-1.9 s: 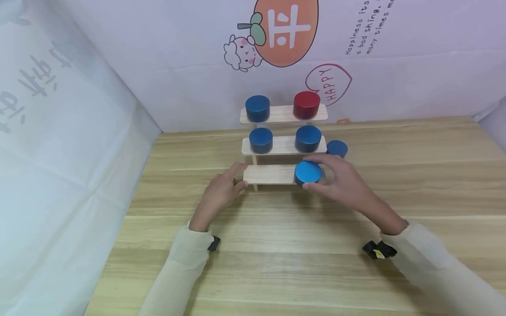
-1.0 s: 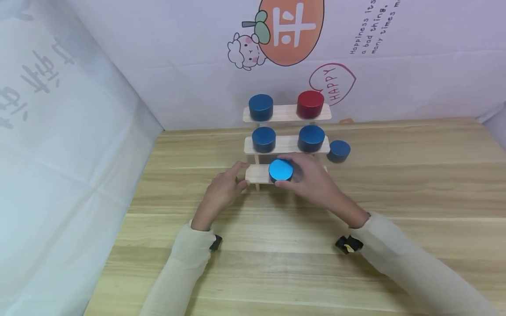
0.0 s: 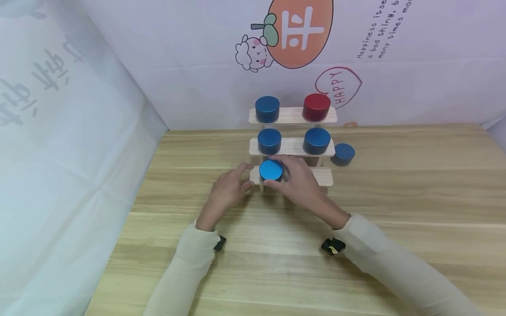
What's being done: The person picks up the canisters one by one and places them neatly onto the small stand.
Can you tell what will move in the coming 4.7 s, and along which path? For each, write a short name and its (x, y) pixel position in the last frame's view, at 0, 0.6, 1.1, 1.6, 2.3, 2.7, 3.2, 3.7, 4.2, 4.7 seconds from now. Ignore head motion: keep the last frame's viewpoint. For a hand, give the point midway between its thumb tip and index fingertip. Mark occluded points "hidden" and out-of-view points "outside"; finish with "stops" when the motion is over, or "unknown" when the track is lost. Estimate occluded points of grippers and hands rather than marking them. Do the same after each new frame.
right hand: (271, 170) (272, 170) (271, 170) (277, 172) (291, 175) (306, 179) (321, 179) (350, 174) (374, 174) (379, 164)

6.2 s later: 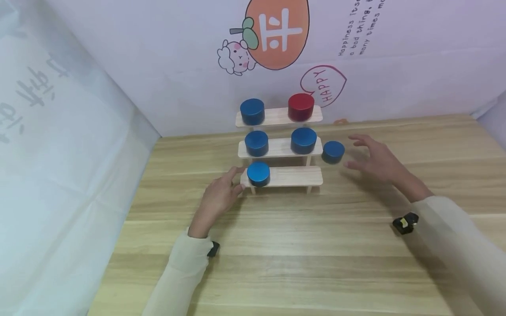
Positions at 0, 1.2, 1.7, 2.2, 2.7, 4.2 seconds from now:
blue round metal canister: (333, 152) (332, 151) (332, 151) (337, 153) (345, 151) (312, 171)
right hand: (351, 148) (332, 148) (334, 150) (338, 150) (346, 149) (313, 171)

